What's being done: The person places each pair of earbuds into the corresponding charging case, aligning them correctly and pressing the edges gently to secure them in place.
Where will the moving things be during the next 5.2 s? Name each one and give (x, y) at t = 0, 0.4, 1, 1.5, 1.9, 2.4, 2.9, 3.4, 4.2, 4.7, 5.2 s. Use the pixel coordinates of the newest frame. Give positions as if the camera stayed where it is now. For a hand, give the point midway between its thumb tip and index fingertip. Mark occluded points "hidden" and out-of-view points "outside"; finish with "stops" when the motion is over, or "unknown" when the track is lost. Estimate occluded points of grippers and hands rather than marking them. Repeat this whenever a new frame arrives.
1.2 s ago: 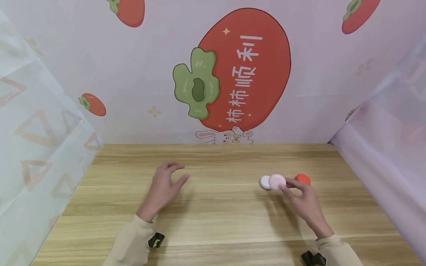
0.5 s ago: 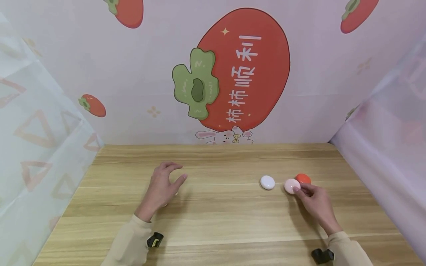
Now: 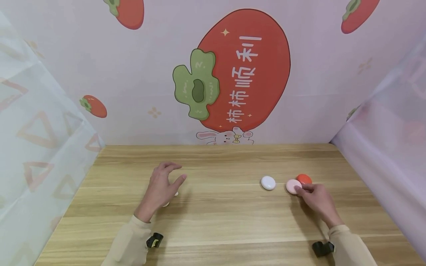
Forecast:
white round charging case: (268, 183) (268, 183) (268, 183) (268, 183) (268, 183) (268, 183) (268, 182) (268, 182) (267, 182) (260, 178) (250, 175)
left hand: (183, 173) (183, 172) (183, 172) (179, 171) (177, 173) (169, 176) (166, 178) (165, 179) (168, 177) (171, 176) (179, 174)
right hand: (300, 189) (300, 192) (301, 193) (302, 190) (296, 187) (277, 183) (271, 181) (269, 187) (268, 185) (264, 180) (255, 177)

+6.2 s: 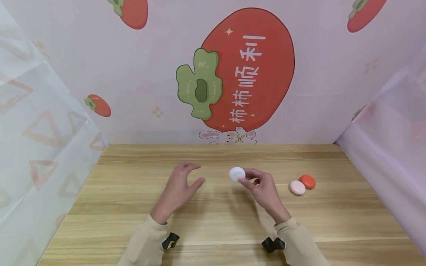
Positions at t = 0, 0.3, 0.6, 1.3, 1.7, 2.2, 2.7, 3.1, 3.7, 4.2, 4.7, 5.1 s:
white round charging case: (237, 174) (234, 174) (231, 174) (228, 176) (226, 178) (225, 179) (225, 180) (224, 179) (223, 179) (224, 179) (229, 174) (231, 173)
left hand: (202, 174) (206, 173) (209, 173) (218, 174) (220, 174) (222, 179) (223, 179) (222, 178) (220, 177) (217, 174) (210, 171) (198, 168)
right hand: (239, 177) (236, 178) (233, 177) (229, 180) (228, 181) (227, 182) (227, 182) (227, 183) (226, 183) (227, 182) (231, 179) (234, 177)

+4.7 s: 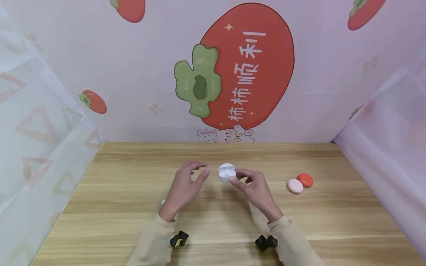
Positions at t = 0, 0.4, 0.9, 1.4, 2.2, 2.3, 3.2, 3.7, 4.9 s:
white earbud: (174, 191) (174, 191) (174, 191) (174, 191) (174, 191) (176, 191) (176, 191) (178, 185) (199, 178)
left hand: (208, 169) (196, 167) (181, 175) (173, 185) (174, 192) (176, 192) (174, 194) (180, 187) (204, 181)

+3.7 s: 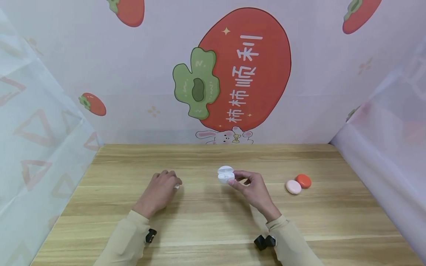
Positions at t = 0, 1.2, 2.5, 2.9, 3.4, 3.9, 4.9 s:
white earbud: (177, 186) (197, 179) (203, 177) (205, 177) (206, 177) (207, 176) (213, 179)
left hand: (179, 189) (203, 182) (207, 179) (207, 178) (208, 177) (208, 177) (212, 181)

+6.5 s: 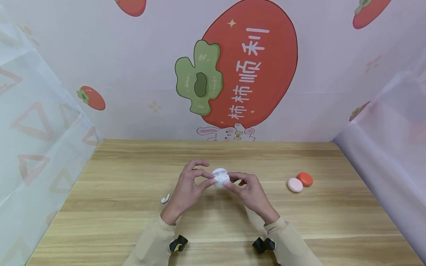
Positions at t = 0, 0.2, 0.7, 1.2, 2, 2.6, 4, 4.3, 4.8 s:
left hand: (215, 182) (215, 181) (215, 181) (213, 177) (218, 182) (218, 184) (216, 181) (210, 177) (199, 172)

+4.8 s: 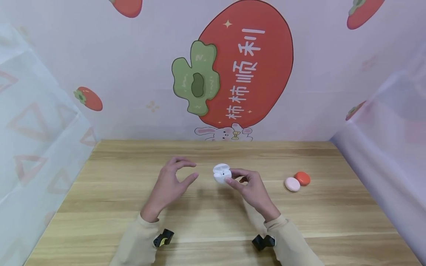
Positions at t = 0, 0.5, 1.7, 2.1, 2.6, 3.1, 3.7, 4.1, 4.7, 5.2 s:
white earbud: (162, 199) (162, 199) (163, 199) (164, 199) (167, 193) (185, 185) (199, 179) (202, 176) (201, 172) (202, 169)
left hand: (197, 172) (175, 174) (163, 204) (163, 203) (166, 198) (183, 191) (197, 183) (201, 180) (200, 176) (201, 170)

